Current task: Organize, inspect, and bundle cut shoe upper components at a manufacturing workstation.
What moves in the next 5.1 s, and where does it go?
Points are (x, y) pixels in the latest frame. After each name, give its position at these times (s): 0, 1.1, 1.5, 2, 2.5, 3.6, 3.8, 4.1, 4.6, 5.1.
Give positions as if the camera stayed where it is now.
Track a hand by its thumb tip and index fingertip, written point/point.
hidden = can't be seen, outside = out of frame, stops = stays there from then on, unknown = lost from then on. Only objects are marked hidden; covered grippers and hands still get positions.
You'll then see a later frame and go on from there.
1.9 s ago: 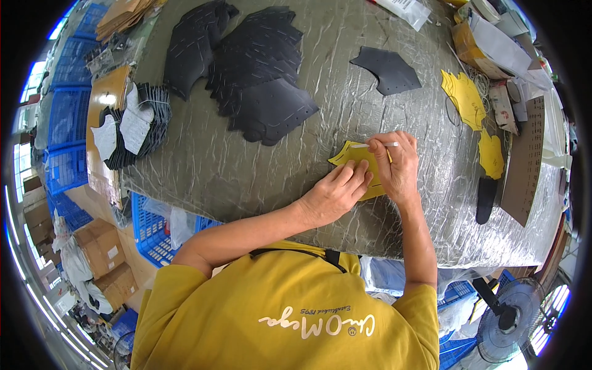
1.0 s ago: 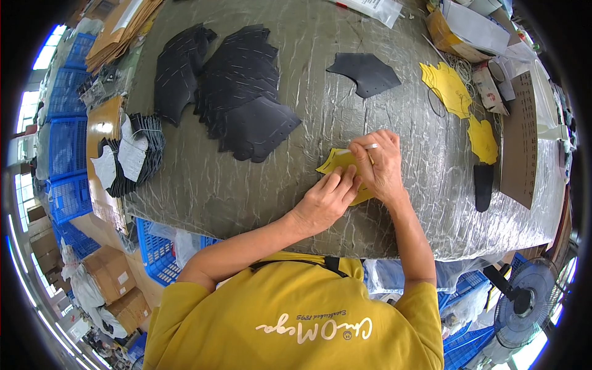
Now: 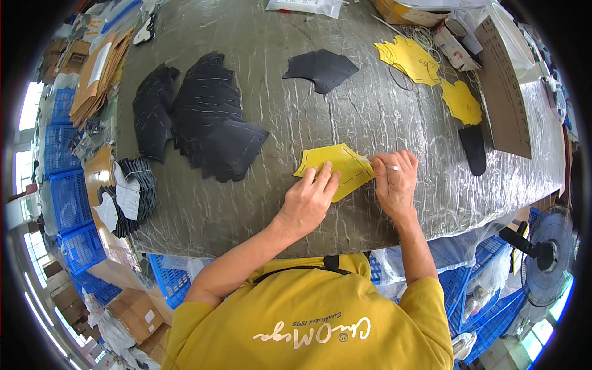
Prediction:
white marking pen: (381, 165) (362, 186) (375, 177) (385, 156) (403, 136) (435, 128) (437, 133) (408, 133) (370, 158) (366, 158)
yellow slotted template: (339, 169) (339, 168) (337, 170) (339, 169) (354, 144) (426, 108) (424, 113) (363, 152) (340, 170) (334, 167)
black shoe upper piece: hidden hidden hidden hidden (334, 179) (230, 147) stops
black shoe upper piece: (322, 69) (322, 69) (322, 69) (322, 69) (322, 69) (320, 70) (340, 120) (329, 175) hidden hidden
left hand: (319, 193)/(335, 173) (315, 186)/(335, 173) (315, 186)/(334, 173) (315, 186)/(334, 172) (305, 171)/(314, 144) (306, 77)/(314, 54) (325, 129)/(333, 103) (303, 181)/(298, 154) (312, 186)/(319, 170) (300, 177)/(315, 165)
right hand: (376, 160)/(376, 160) (358, 183)/(359, 183) (372, 173)/(372, 174) (380, 155)/(380, 153) (393, 137)/(390, 136) (433, 125)/(427, 117) (432, 126)/(426, 118) (391, 137)/(388, 135) (369, 172)/(365, 156) (365, 176)/(357, 155)

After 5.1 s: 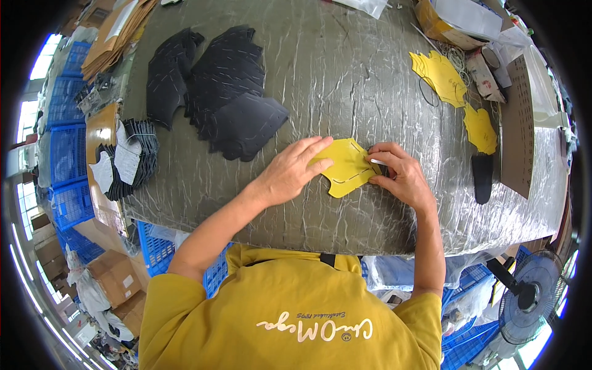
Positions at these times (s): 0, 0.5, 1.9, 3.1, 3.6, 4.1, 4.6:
white marking pen: (379, 163) (377, 163) (335, 151) (382, 146) (383, 157) (380, 186) (360, 186)
yellow slotted template: (346, 166) (344, 163) (325, 160) (340, 160) (343, 162) stops
left hand: (310, 169)/(328, 159) (308, 166)/(337, 163) (335, 191)/(342, 168) (327, 187)/(344, 166) (321, 185)/(343, 166) (318, 180)/(343, 166) (317, 176)/(342, 166)
right hand: (375, 181)/(371, 159) (373, 180)/(368, 159) (332, 148)/(333, 148) (376, 141)/(376, 143) (381, 154)/(381, 153) (377, 180)/(378, 181) (354, 183)/(357, 181)

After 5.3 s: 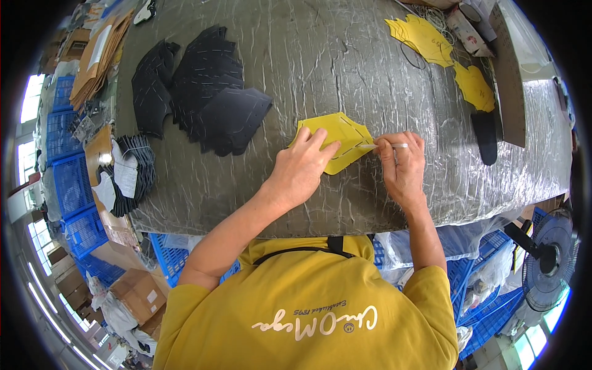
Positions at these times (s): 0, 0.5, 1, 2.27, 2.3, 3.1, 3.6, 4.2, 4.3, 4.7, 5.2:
white marking pen: (382, 146) (381, 144) (371, 121) hidden hidden hidden hidden hidden hidden hidden hidden
yellow slotted template: (339, 140) (336, 140) (335, 139) (427, 77) stops
large stack of black shoe uppers: (213, 88) (213, 88) (213, 88) (213, 88) (213, 88) (216, 100) (238, 95) (257, 69) (248, 74) (255, 85) (285, 72)
left hand: (312, 160)/(335, 144) (312, 162)/(335, 144) (316, 165)/(337, 144) (300, 156)/(307, 137) (290, 157)/(297, 139) (238, 152)/(198, 133) (249, 137)/(208, 111) (256, 114)/(237, 84) (216, 101)/(206, 79) (218, 74)/(240, 50) (239, 64)/(245, 37)
right hand: (379, 142)/(379, 142) (380, 139)/(380, 140) (371, 127)/(373, 123) (367, 107)/(361, 99) (354, 107)/(347, 99) (203, 55)/(214, 42) (239, 60)/(261, 49) (290, 98)/(274, 24) (285, 99)/(264, 27) (296, 113)/(281, 37) (312, 112)/(315, 37)

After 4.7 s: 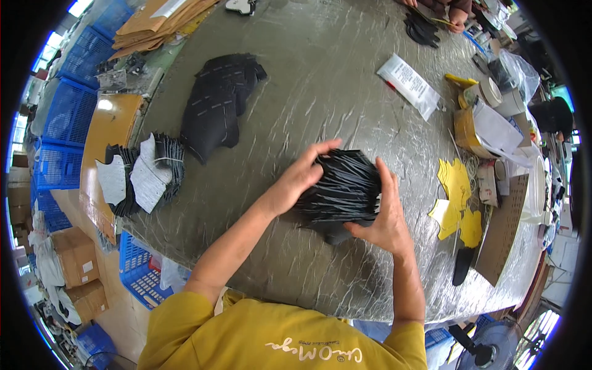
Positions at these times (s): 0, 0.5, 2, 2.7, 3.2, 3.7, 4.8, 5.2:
large stack of black shoe uppers: (339, 191) (371, 198) (361, 218) (326, 217) (347, 212) (348, 217) (355, 206) (355, 210)
white-backed shoe upper piece: hidden hidden hidden hidden hidden hidden (351, 249) (341, 240)
left hand: (322, 167)/(339, 143) (356, 185)/(354, 139) (333, 186)/(335, 193) (328, 202)/(335, 180) (331, 239)/(357, 193) (319, 229)/(354, 207) (318, 216)/(353, 193) (320, 217)/(355, 195)
right hand: (351, 223)/(379, 158) (363, 228)/(398, 170) (379, 231)/(373, 202) (337, 245)/(358, 191) (338, 238)/(364, 182) (363, 186)/(353, 186) (362, 264)/(366, 259) (347, 242)/(365, 238)

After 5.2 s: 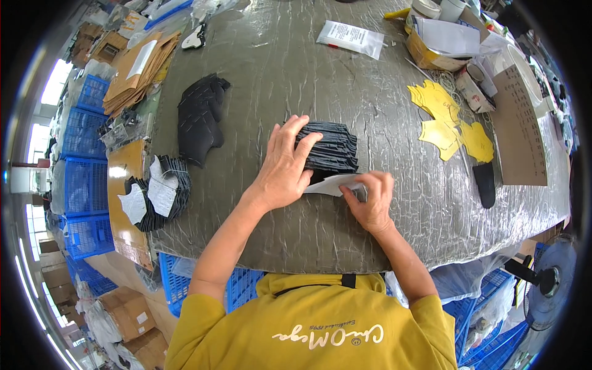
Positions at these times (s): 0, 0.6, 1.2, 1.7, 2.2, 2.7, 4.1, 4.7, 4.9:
large stack of black shoe uppers: (326, 148) (325, 148) (327, 149) (319, 152) (313, 158) (440, 201) (309, 206) (354, 145) (353, 124)
thin rubber band: hidden hidden hidden hidden hidden hidden hidden (315, 119) (368, 120)
left hand: (305, 170)/(318, 134) (305, 168)/(319, 133) (302, 167)/(316, 130) (286, 165)/(283, 125) (269, 152)/(283, 129) (404, 119)/(411, 114) (294, 182)/(297, 177) (304, 125)/(314, 104) (351, 175)/(367, 132)
right hand: (344, 188)/(354, 174) (345, 179)/(357, 174) (345, 199)/(343, 184) (340, 183)/(343, 124) (327, 185)/(335, 136) (435, 233)/(425, 189) (329, 223)/(317, 173) (378, 170)/(367, 120) (371, 156)/(369, 104)

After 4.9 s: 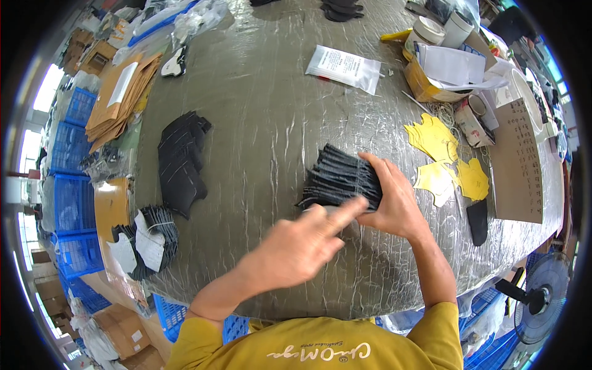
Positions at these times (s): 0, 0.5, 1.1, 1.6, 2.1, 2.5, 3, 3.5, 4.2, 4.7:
large stack of black shoe uppers: (342, 181) (306, 210) (289, 312) (322, 225) (313, 200) (303, 205) (368, 126) (370, 99) stops
smaller stack of black shoe uppers: (182, 161) (182, 161) (182, 161) (182, 161) (182, 161) (182, 161) (182, 161) (182, 161) (187, 168) (199, 178)
thin rubber band: (359, 180) (279, 225) (241, 253) (277, 227) (315, 199) (322, 212) (374, 119) (373, 110) (372, 97) (372, 97)
left hand: (338, 246)/(358, 205) (267, 214)/(271, 201) (224, 194)/(250, 212) (231, 230)/(254, 203) (297, 270)/(308, 242) (313, 265)/(324, 254) (236, 248)/(228, 222) (196, 211)/(168, 196) (194, 199)/(174, 183) (200, 198)/(192, 187)
right hand: (361, 214)/(361, 156) (330, 244)/(321, 190) (337, 307)/(286, 263) (356, 254)/(333, 190) (332, 227)/(339, 172) (320, 228)/(326, 180) (385, 131)/(381, 123) (291, 113)/(289, 81) (173, 148)/(188, 139) (205, 195)/(197, 149)

